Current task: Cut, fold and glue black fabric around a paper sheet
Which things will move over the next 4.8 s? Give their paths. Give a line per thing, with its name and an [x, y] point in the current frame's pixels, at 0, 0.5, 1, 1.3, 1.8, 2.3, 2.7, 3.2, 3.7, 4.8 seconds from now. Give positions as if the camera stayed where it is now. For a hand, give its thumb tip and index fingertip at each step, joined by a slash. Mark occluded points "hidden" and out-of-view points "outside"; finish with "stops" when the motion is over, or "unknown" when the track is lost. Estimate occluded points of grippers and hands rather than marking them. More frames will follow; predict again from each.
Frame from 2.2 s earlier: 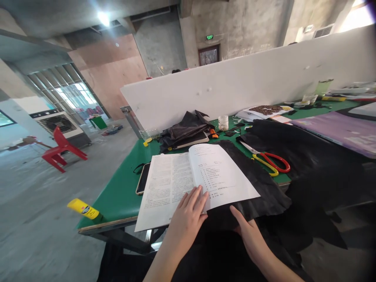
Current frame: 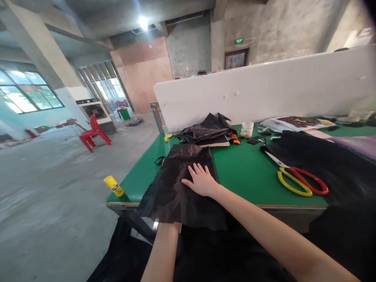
right hand: [183, 180]/[189, 166] [160, 186]/[159, 181] [152, 177]/[161, 182] [152, 178]/[158, 181] [173, 166]/[173, 158] [168, 164]/[167, 159] [163, 159]/[166, 161] [159, 152]/[170, 157] [156, 161]/[168, 162] [157, 160]/[157, 158]

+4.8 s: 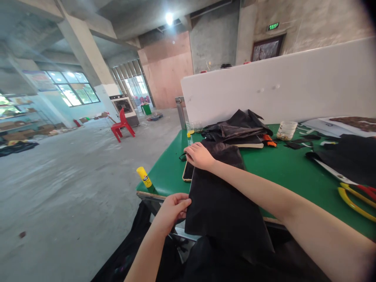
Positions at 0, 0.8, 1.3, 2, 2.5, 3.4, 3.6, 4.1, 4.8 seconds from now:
black fabric sheet: [222, 194] [223, 193] [224, 193] [224, 193] [223, 195] [221, 196] [221, 196] [224, 195] [288, 216]
left hand: [194, 200]/[191, 199] [193, 197]/[191, 191] [188, 211]/[194, 201] [191, 210]/[187, 194] [192, 202]/[192, 209] [187, 205]/[187, 213] [186, 205]/[186, 214] [200, 210]/[197, 212] [256, 235]/[248, 231]
right hand: [187, 157]/[186, 155] [192, 216]/[194, 208] [197, 209]/[196, 211] [207, 211]/[208, 217] [206, 208]/[200, 202] [207, 192]/[209, 170] [199, 199]/[199, 175] unknown

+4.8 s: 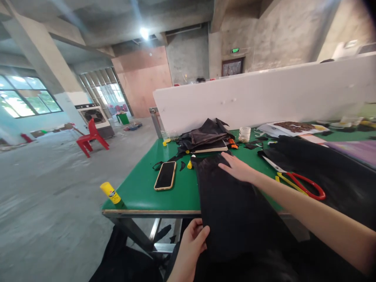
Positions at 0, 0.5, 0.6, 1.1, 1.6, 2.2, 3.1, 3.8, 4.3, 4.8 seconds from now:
black fabric sheet: [235, 205] [229, 200] [230, 200] [231, 203] [229, 203] [231, 202] [229, 201] [231, 196] [229, 196] [231, 199]
left hand: [210, 227]/[207, 226] [190, 210]/[192, 206] [191, 202]/[194, 197] [197, 191]/[199, 188] [197, 175]/[198, 172] [201, 170]/[202, 167] [201, 175]/[203, 171] [200, 171]/[201, 172] [198, 164]/[200, 167] [207, 179]/[205, 182]
right hand: [219, 169]/[221, 157] [195, 178]/[199, 165] [195, 177]/[198, 166] [197, 176]/[199, 166] [200, 175]/[200, 166] [202, 172]/[200, 166] [202, 171]/[201, 166] [201, 172]/[200, 167] [203, 171]/[201, 165] [203, 165]/[200, 162]

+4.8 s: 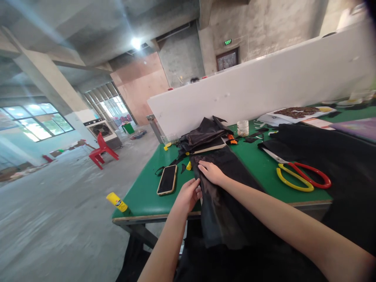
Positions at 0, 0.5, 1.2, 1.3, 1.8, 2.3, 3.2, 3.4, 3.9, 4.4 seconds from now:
left hand: [202, 179]/[201, 182] [202, 180]/[194, 171] [204, 195]/[211, 191] [204, 195]/[211, 192] [204, 195]/[211, 193] [203, 195]/[208, 196] [202, 205]/[208, 206] [202, 211]/[209, 210] [201, 204]/[205, 208] [200, 205]/[207, 206]
right hand: [199, 165]/[197, 162] [200, 167]/[197, 165] [204, 162]/[199, 158] [212, 158]/[208, 153] [206, 177]/[203, 169] [210, 231]/[202, 204] [211, 232]/[202, 211] [211, 232]/[203, 213] [242, 223]/[229, 203] [216, 226]/[206, 212]

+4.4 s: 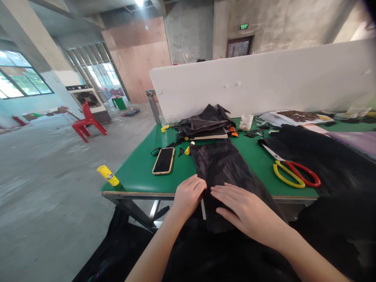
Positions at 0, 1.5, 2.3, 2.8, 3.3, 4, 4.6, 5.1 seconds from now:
left hand: [202, 188]/[208, 190] [206, 192]/[213, 186] [201, 204]/[209, 200] [202, 205]/[210, 199] [199, 182]/[206, 179] [195, 158]/[198, 157] [194, 153]/[197, 151] [197, 169]/[207, 162]
right hand: [220, 209]/[210, 195] [213, 212]/[202, 204] [216, 217]/[202, 213] [217, 218]/[203, 214] [220, 211]/[208, 208] [221, 214]/[209, 210] [222, 210]/[212, 207] [225, 207]/[216, 204]

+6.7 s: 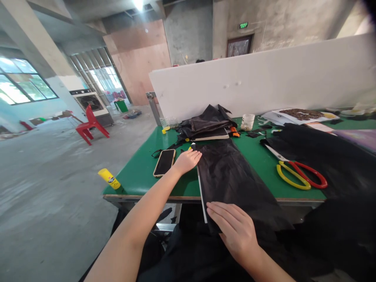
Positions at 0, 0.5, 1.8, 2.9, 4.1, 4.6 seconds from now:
left hand: [198, 158]/[202, 155] [197, 153]/[202, 147] [198, 196]/[212, 189] [204, 200]/[210, 195] [204, 211]/[212, 205] [203, 210]/[211, 206]
right hand: [219, 222]/[207, 212] [215, 220]/[205, 215] [222, 220]/[207, 214] [211, 221]/[206, 202] [217, 223]/[205, 215] [217, 224]/[212, 206]

